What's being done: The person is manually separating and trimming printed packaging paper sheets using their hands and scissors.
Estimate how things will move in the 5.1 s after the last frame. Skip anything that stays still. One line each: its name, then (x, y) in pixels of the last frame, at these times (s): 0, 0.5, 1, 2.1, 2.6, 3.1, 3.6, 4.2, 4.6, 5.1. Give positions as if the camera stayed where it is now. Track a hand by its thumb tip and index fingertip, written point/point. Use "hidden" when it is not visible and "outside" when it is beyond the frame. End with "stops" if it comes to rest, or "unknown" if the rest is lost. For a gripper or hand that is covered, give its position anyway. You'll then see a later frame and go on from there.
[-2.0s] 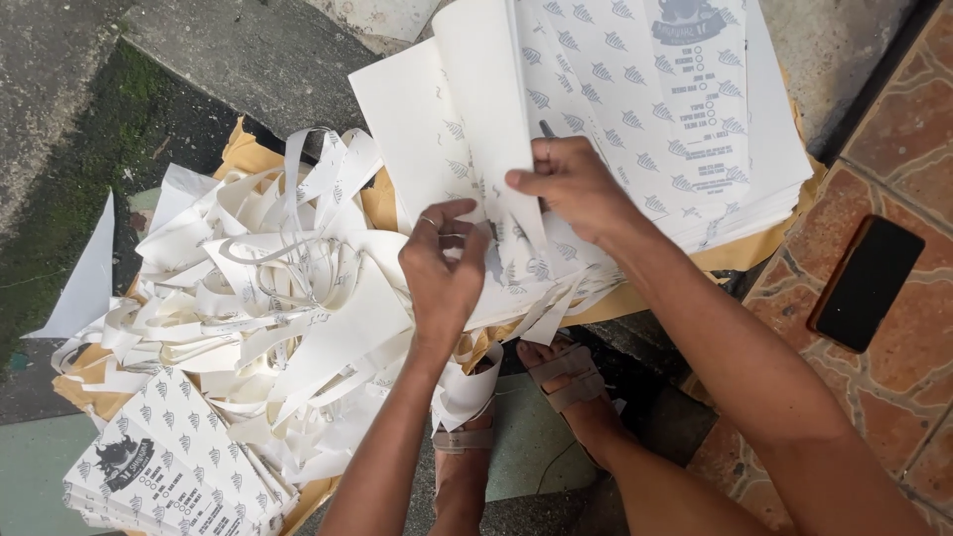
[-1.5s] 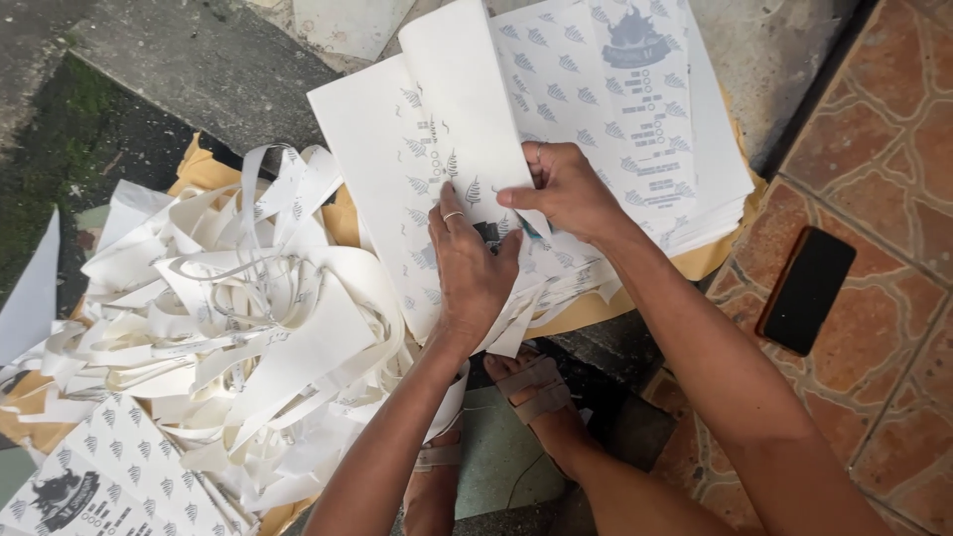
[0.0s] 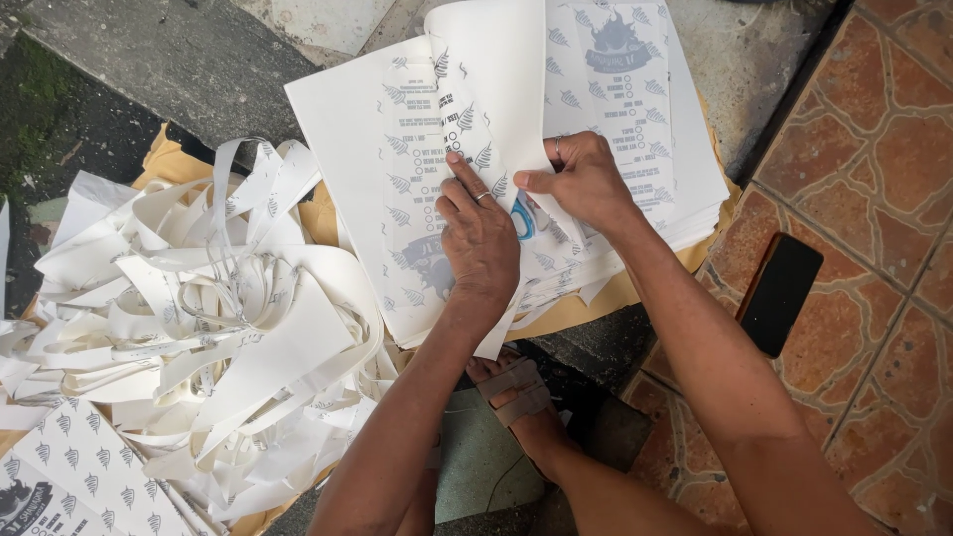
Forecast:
bundle of printed paper sheets: (435, 179) (435, 176) (440, 175) (433, 182) (438, 198) (445, 184) (441, 183) (461, 207) (458, 213) (468, 234)
bunch of wide white paper offcuts: (503, 89) (510, 92) (505, 80) (488, 75) (507, 51) (584, 62) (614, 116) (657, 124) (562, 108) (513, 116)
left hand: (484, 211)/(448, 163) (465, 205)/(445, 163) (495, 210)/(442, 161) (457, 151)/(424, 114) (463, 136)/(435, 105) (489, 129)/(477, 97) (500, 136)/(487, 95) (448, 125)/(453, 96) (467, 119)/(459, 79) (518, 114)/(494, 63)
right hand: (518, 182)/(517, 168) (539, 159)/(547, 160) (487, 130)/(495, 91) (457, 119)/(478, 86) (486, 110)/(505, 70) (555, 129)/(566, 70) (572, 126)/(602, 95) (574, 85)/(535, 52) (480, 41)/(445, 8) (497, 93)/(516, 85)

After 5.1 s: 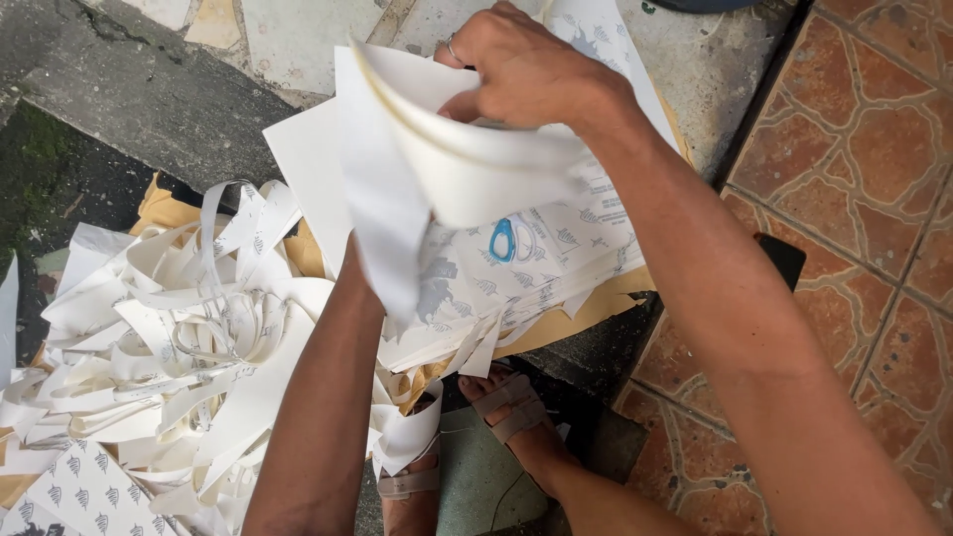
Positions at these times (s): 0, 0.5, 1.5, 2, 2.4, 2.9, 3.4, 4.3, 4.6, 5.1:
bundle of printed paper sheets: (447, 253) (451, 233) (447, 215) (449, 220) (449, 215) (454, 213) (446, 216) (447, 243) (449, 239) (450, 213)
bunch of wide white paper offcuts: (424, 156) (370, 102) (489, 71) (512, 56) (506, 56) (506, 56) (506, 56) hidden hidden hidden
left hand: (485, 136)/(459, 90) (486, 140)/(484, 121) (499, 117)/(480, 121) (477, 105)/(447, 146) (454, 112)/(418, 157) (449, 112)/(399, 161) (403, 137)/(401, 144) (368, 161)/(365, 182) (374, 152)/(369, 169) (399, 236)/(403, 197)
right hand: (454, 121)/(471, 111) (445, 96)/(467, 98) (482, 68)/(486, 70) (504, 78)/(507, 67) (533, 87)/(538, 99) (507, 158)/(507, 162) (517, 154)/(526, 181) (532, 190)/(533, 204) (532, 196)/(530, 208) (533, 207)/(550, 206)

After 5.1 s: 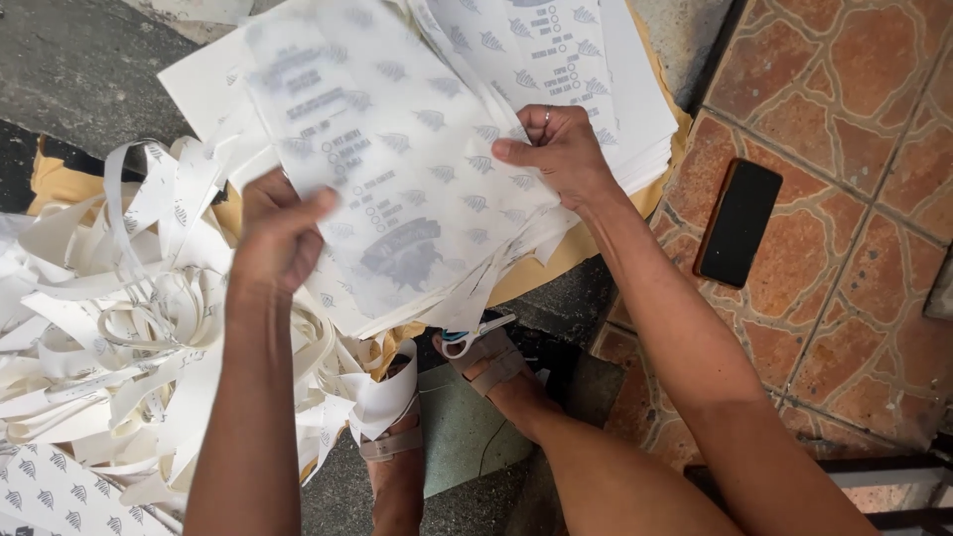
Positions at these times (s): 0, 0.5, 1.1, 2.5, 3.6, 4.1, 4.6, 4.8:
blue and white scissors: (472, 332) (472, 332) (472, 332) (472, 332) (472, 332) (472, 332) (495, 328) (494, 340)
bundle of printed paper sheets: (395, 164) (415, 182) (408, 171) (392, 189) (388, 186) (386, 175) (389, 163) (391, 172)
left hand: (333, 196)/(335, 149) (390, 202)/(373, 164) (376, 194)/(368, 163) (383, 212)/(367, 211) (346, 217)/(330, 198) (348, 207)/(329, 187) (366, 198)/(347, 173) (365, 192)/(351, 186)
right hand: (491, 149)/(509, 147) (502, 144)/(503, 125) (493, 144)/(504, 136) (530, 261)/(532, 269) (546, 220)/(548, 219) (585, 216)/(589, 212) (455, 385)/(444, 350) (463, 377)/(442, 339)

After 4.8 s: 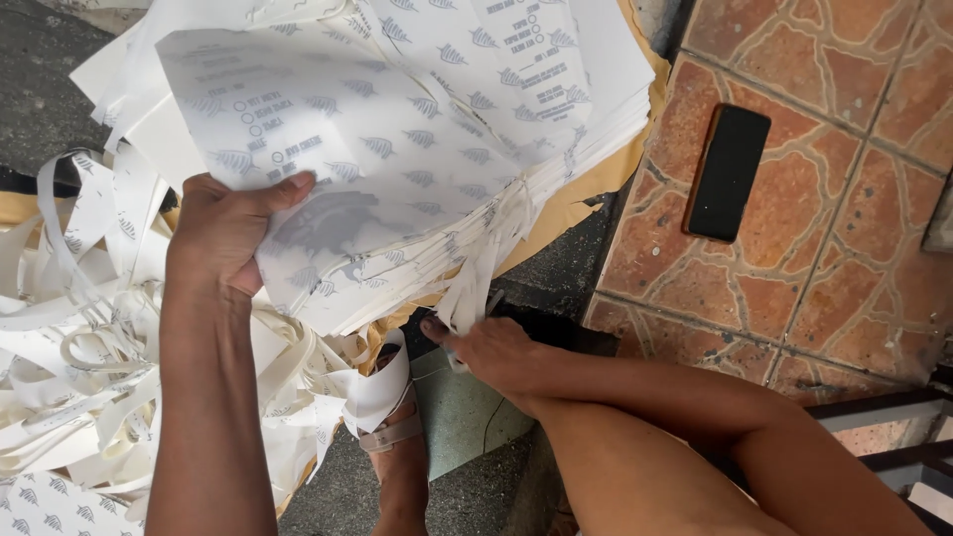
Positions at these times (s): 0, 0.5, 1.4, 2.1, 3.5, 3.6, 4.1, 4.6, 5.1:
blue and white scissors: (479, 322) (588, 127) (545, 132) (540, 255) (532, 213) (531, 211) (530, 211) (521, 207) (517, 205)
bundle of printed paper sheets: (343, 156) (338, 173) (334, 176) (328, 167) (334, 180) stops
left hand: (317, 181)/(301, 176) (317, 205)/(255, 229) (319, 212)/(297, 187) (310, 199)/(286, 205) (315, 200)/(294, 174) stops
right hand: (452, 361)/(427, 325) (616, 188)/(588, 165) (547, 153)/(554, 143) (538, 272)/(547, 292) (529, 229)/(535, 235) (530, 229)/(536, 235) (534, 230)/(538, 235) (534, 236)/(538, 238) (525, 229)/(531, 232)

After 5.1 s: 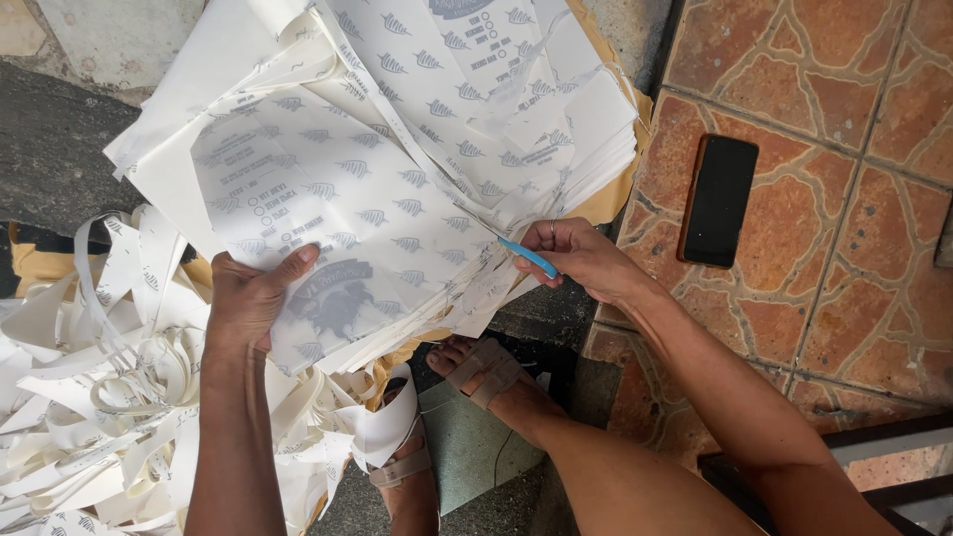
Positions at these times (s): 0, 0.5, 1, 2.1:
right hand: (516, 264)/(523, 266) (508, 264)/(513, 267) (496, 251)/(498, 249) (497, 249)/(498, 248)

